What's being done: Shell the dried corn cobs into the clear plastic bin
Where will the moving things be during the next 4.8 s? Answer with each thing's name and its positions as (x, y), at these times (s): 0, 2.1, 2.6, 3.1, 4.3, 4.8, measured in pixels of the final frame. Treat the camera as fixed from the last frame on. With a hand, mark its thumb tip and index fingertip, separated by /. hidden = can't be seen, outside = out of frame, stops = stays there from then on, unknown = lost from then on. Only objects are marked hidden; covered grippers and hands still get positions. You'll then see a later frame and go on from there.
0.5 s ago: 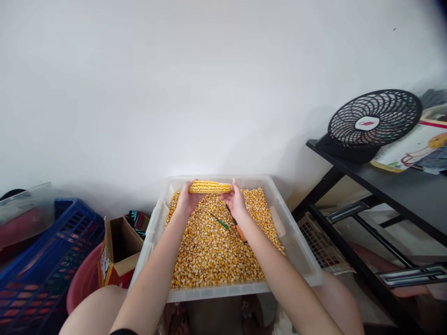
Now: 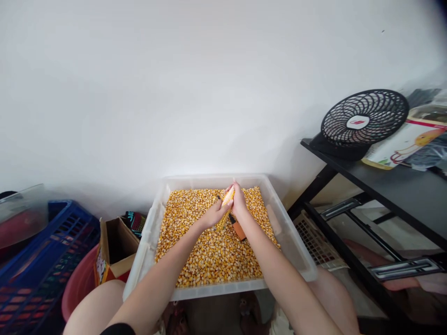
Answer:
dried yellow corn cob: (226, 204) (235, 209) (234, 216) (232, 213) (237, 208) (238, 208)
left hand: (229, 205)/(227, 205) (234, 204)/(238, 209) (232, 210)/(237, 214) (227, 201)/(231, 216) stops
right hand: (235, 181)/(231, 190) (242, 180)/(242, 189) (240, 184)/(242, 195) (243, 184)/(244, 193) (249, 183)/(249, 192) (248, 182)/(249, 191)

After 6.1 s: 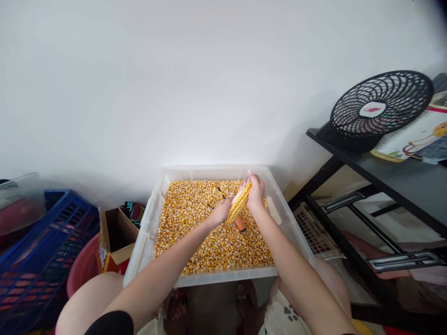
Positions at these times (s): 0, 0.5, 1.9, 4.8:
dried yellow corn cob: (240, 201) (240, 201) (249, 198) (234, 200)
left hand: (234, 194)/(238, 208) (232, 194)/(236, 209) (241, 208)/(239, 213) (230, 193)/(235, 200)
right hand: (251, 171)/(251, 184) (250, 172)/(250, 185) (261, 169)/(260, 181) (239, 179)/(237, 188)

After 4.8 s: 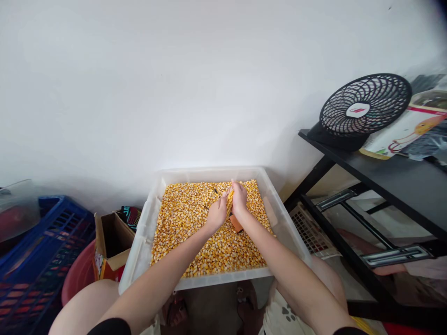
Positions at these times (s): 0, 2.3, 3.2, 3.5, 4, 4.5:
dried yellow corn cob: (230, 202) (235, 195) (237, 195) (238, 199) (241, 201) (238, 198)
right hand: (235, 181)/(233, 190) (247, 175)/(245, 183) (254, 174)/(250, 181) (256, 174)/(255, 181) (249, 174)/(249, 184) (247, 173)/(247, 184)

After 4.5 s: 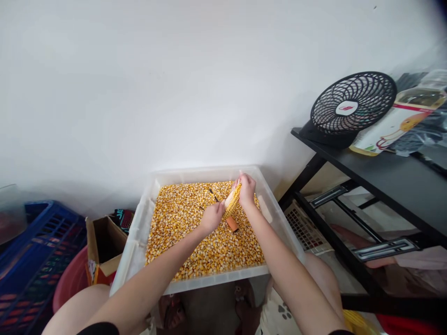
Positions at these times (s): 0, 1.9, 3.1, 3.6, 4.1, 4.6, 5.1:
dried yellow corn cob: (233, 198) (191, 195) (187, 196) (186, 196) (188, 197) (190, 197) (195, 201)
left hand: (223, 202)/(222, 214) (191, 177)/(197, 180) (179, 177)/(187, 178) (176, 177)/(185, 178) (182, 177)/(187, 180) (186, 178)/(191, 182) (192, 181)/(197, 184)
right hand: (240, 173)/(241, 184) (200, 196)/(196, 202) (197, 197)/(190, 202) (197, 198)/(188, 201) (197, 199)/(190, 203) (198, 197)/(191, 205) (197, 198)/(196, 208)

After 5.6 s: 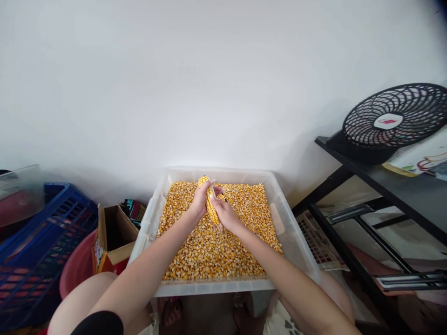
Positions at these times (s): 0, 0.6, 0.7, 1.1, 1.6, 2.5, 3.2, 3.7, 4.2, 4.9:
dried yellow corn cob: (211, 202) (214, 206) (213, 206) (213, 209) (214, 212) (212, 209) (210, 206) (215, 209) (225, 201) (229, 204)
left hand: (214, 182)/(217, 185) (217, 183)/(222, 191) (217, 184)/(221, 191) (217, 186)/(221, 192) (215, 188)/(224, 197) (209, 182)/(221, 192) (205, 180)/(214, 189) (212, 182)/(224, 191) (221, 188)/(225, 185) unknown
right hand: (212, 199)/(209, 211) (213, 198)/(206, 205) (214, 198)/(207, 208) (215, 198)/(207, 210) (212, 199)/(205, 204) (211, 201)/(205, 206) (211, 201)/(207, 211) (219, 194)/(210, 200) (228, 188)/(221, 189) (232, 188)/(227, 190)

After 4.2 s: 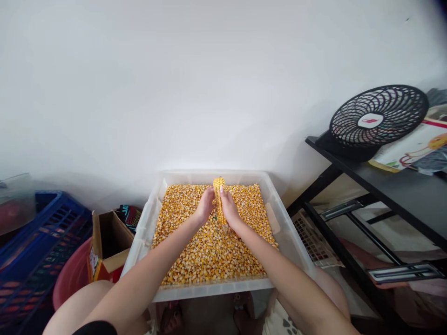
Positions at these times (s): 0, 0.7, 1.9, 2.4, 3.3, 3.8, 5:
dried yellow corn cob: (221, 203) (224, 206) (224, 206) (225, 209) stops
right hand: (223, 190)/(217, 191) (227, 190)/(222, 192) (227, 192)/(224, 191) (228, 191)/(227, 192) (231, 190)/(230, 193) (233, 187)/(231, 193) (238, 184)/(229, 188)

